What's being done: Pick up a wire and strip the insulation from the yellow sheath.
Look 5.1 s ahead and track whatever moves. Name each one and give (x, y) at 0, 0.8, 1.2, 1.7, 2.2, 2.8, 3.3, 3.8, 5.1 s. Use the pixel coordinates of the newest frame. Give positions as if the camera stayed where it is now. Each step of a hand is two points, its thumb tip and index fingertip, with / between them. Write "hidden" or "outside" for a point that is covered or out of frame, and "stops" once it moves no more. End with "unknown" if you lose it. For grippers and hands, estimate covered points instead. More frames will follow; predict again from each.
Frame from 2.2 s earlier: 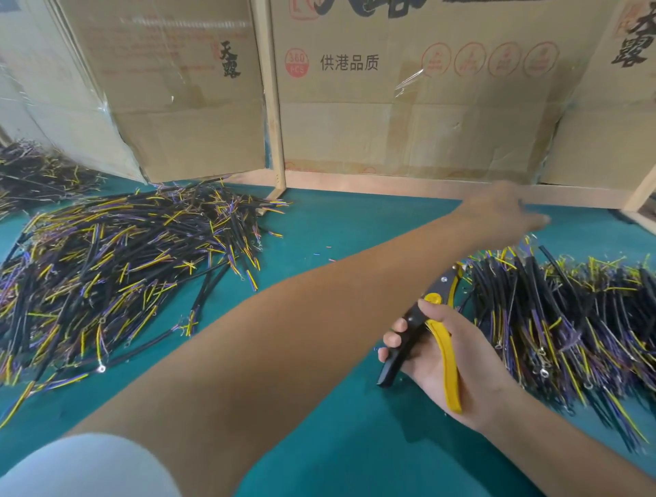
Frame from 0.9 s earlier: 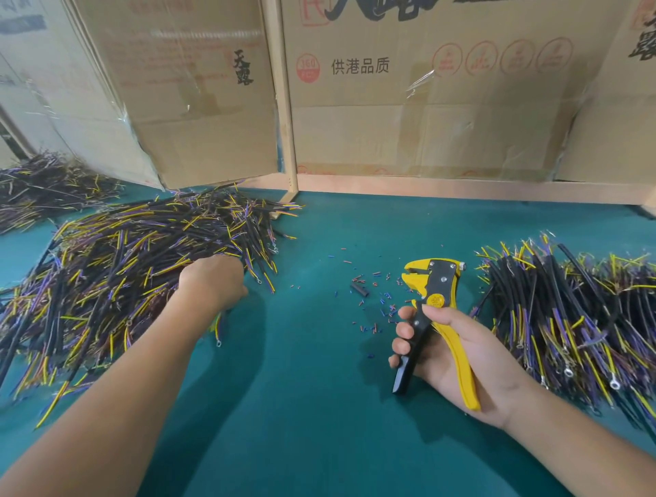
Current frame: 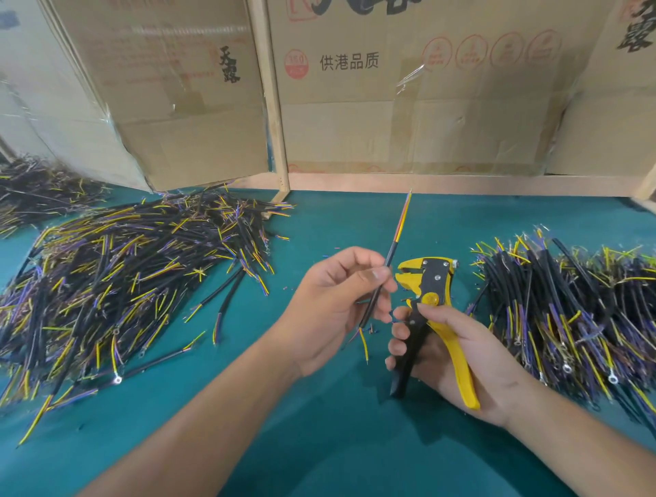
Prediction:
yellow and black wire stripper: (429, 306) (428, 305) (428, 306) (427, 304) (427, 304) (430, 305) (437, 308) (438, 325) (440, 319)
black cable with yellow and purple leads: (381, 277) (347, 268) (359, 268) (349, 246) (352, 245) (345, 262) (340, 274) (356, 279) (359, 278)
left hand: (384, 273)/(386, 273) (360, 256)/(359, 287) (373, 259)/(366, 294) (345, 240)/(353, 253) (352, 254)/(370, 235) (353, 268)/(357, 268) (350, 276)/(359, 268) (360, 286)/(375, 285) (371, 280)/(377, 282)
right hand: (410, 307)/(391, 318) (411, 306)/(390, 318) (410, 309)/(389, 320) (406, 308)/(387, 316) (408, 306)/(389, 316) (411, 310)/(391, 315) (416, 329)/(394, 328) (414, 352)/(396, 354) (420, 325)/(416, 364)

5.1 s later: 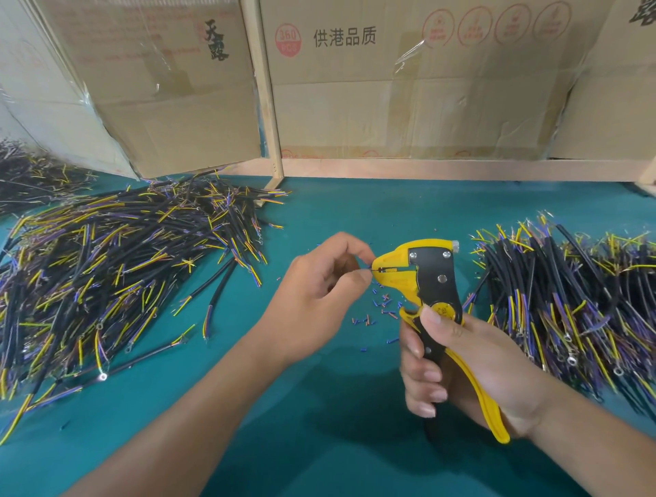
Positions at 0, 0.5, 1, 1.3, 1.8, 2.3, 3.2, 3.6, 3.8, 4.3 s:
yellow and black wire stripper: (441, 313) (440, 308) (430, 306) (427, 301) (430, 297) (447, 295) (436, 326) (434, 330) (438, 325) (442, 320)
black cable with yellow and purple leads: (354, 271) (343, 280) (338, 276) (336, 271) (334, 270) (321, 260) (323, 284) (330, 285) stops
left hand: (368, 271)/(374, 273) (359, 274)/(361, 283) (345, 265)/(349, 276) (347, 264)/(354, 273) (330, 264)/(335, 270) (329, 253)/(334, 254) (349, 289)/(345, 294) (360, 288)/(350, 294) (364, 280)/(354, 289) (363, 286)/(357, 300)
right hand: (420, 319)/(415, 359) (423, 307)/(429, 354) (407, 313)/(420, 352) (403, 309)/(418, 343) (411, 316)/(422, 343) (418, 309)/(388, 314) (406, 358)/(387, 363) (403, 348)/(392, 371) (404, 340)/(414, 373) (399, 332)/(436, 367)

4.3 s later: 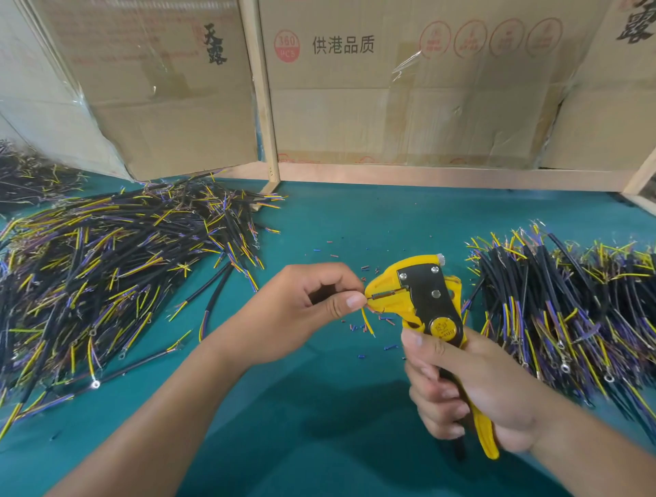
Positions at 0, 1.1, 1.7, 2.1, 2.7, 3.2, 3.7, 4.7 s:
yellow and black wire stripper: (442, 329) (458, 297) (451, 299) (450, 303) (448, 307) stops
black cable with yellow and purple leads: (333, 292) (307, 276) (323, 283) (412, 259) hidden hidden hidden hidden
black cable with yellow and purple leads and ring terminal: (123, 370) (123, 370) (123, 370) (123, 370) (123, 370) (123, 370) (123, 370) (358, 316)
left hand: (363, 294)/(357, 308) (332, 275)/(329, 287) (355, 287)/(350, 295) (438, 204)/(456, 214) (508, 214)/(487, 237) (235, 284)/(212, 288) (182, 335)/(180, 322) (353, 275)/(343, 270)
right hand: (400, 341)/(435, 375) (426, 302)/(421, 320) (416, 305)/(414, 323) (419, 304)/(418, 323) (420, 303)/(421, 321) (416, 307)/(410, 325) (422, 311)/(415, 321) (418, 311)/(413, 327)

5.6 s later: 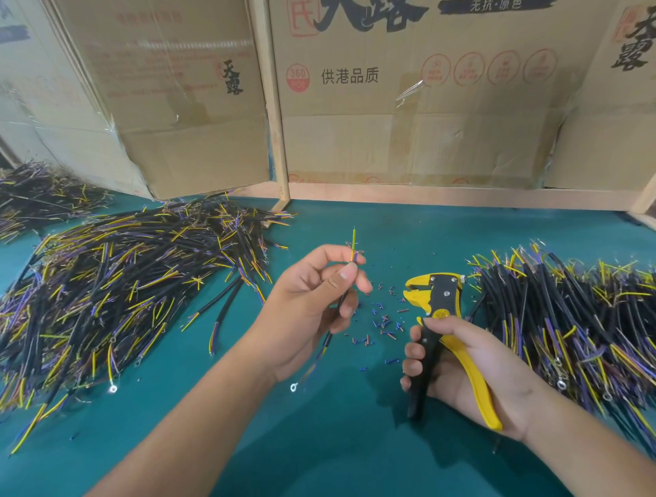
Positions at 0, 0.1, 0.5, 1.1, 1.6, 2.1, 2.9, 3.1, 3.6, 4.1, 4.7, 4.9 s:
yellow and black wire stripper: (441, 320) (441, 320) (441, 320) (471, 306) (448, 312) (430, 333) (449, 329) (446, 334) (441, 338) (446, 338) (434, 342) (433, 343)
black cable with yellow and purple leads and ring terminal: (334, 318) (329, 316) (329, 315) (370, 325) (380, 330) (374, 331) (338, 308) (332, 307) (335, 306) (339, 291) (346, 290) (349, 291)
left hand: (354, 270)/(361, 265) (351, 269)/(358, 261) (355, 273)/(358, 260) (392, 323)/(403, 323) (397, 332)/(410, 331) (381, 332)/(396, 347) (371, 318)/(354, 306) (360, 312)/(367, 298) (365, 308)/(349, 312) (356, 278)/(360, 306) (363, 284)/(371, 289) (364, 282)/(373, 288)
right hand: (414, 326)/(409, 339) (416, 325)/(410, 338) (415, 325)/(410, 338) (428, 313)/(431, 314) (419, 325)/(421, 332) (424, 354)/(432, 350) (416, 351)/(413, 357) (419, 360)/(415, 370) (416, 367)/(410, 374) (420, 365)/(415, 374) (407, 367)/(403, 377) (404, 367)/(395, 373)

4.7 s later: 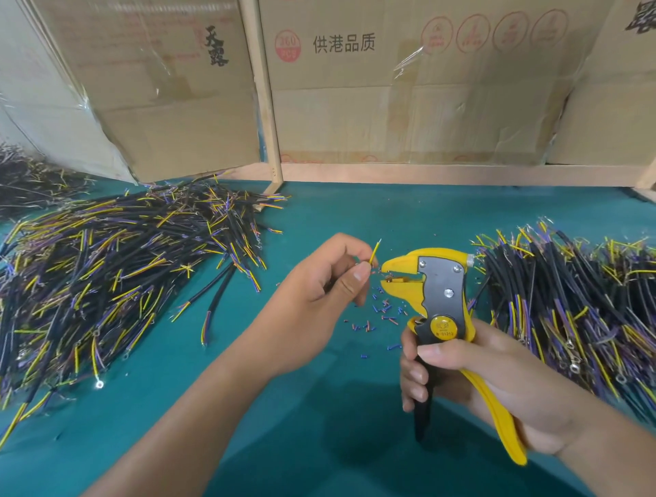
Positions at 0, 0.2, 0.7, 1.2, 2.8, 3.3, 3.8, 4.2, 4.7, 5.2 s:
yellow and black wire stripper: (443, 328) (442, 329) (440, 332) (447, 328) hidden hidden (446, 326) (451, 325) (452, 320) (454, 320)
black cable with yellow and purple leads and ring terminal: (348, 275) (350, 275) (354, 278) (355, 284) (342, 282) (345, 283) (343, 288) (342, 291) (331, 290) (320, 290)
left hand: (364, 268)/(373, 273) (365, 265)/(375, 271) (368, 266)/(377, 272) (368, 278)/(376, 281) (363, 278)/(362, 282) (372, 279)/(370, 285) (371, 279)/(372, 289) (372, 284)/(371, 294) (362, 286)/(361, 295) (348, 283)/(346, 297)
right hand: (414, 356)/(409, 366) (411, 356)/(400, 362) (405, 352)/(403, 367) (404, 335)/(427, 375) unknown

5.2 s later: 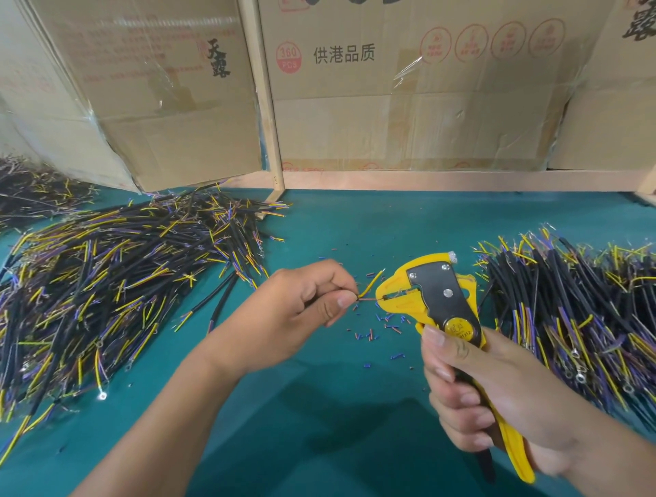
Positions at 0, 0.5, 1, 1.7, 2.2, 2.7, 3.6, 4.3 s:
yellow and black wire stripper: (457, 330) (458, 320) (449, 336) (452, 341) (463, 337) (484, 313) (443, 337) (470, 319)
black cable with yellow and purple leads and ring terminal: (323, 299) (320, 287) (334, 293) (337, 295) (336, 295) (301, 269) (352, 293) (406, 326)
left hand: (351, 293)/(348, 306) (346, 284)/(344, 290) (363, 290)/(359, 294) (366, 295)/(364, 297) (361, 289)/(360, 297) (323, 263)/(322, 273) (372, 284)/(362, 283) (419, 329)/(411, 323)
right hand: (424, 340)/(452, 384) (424, 351)/(415, 360) (376, 343)/(365, 355) (416, 346)/(411, 377) (440, 332)/(443, 388) (457, 305)/(468, 358) (420, 348)/(399, 371) (429, 323)/(421, 341)

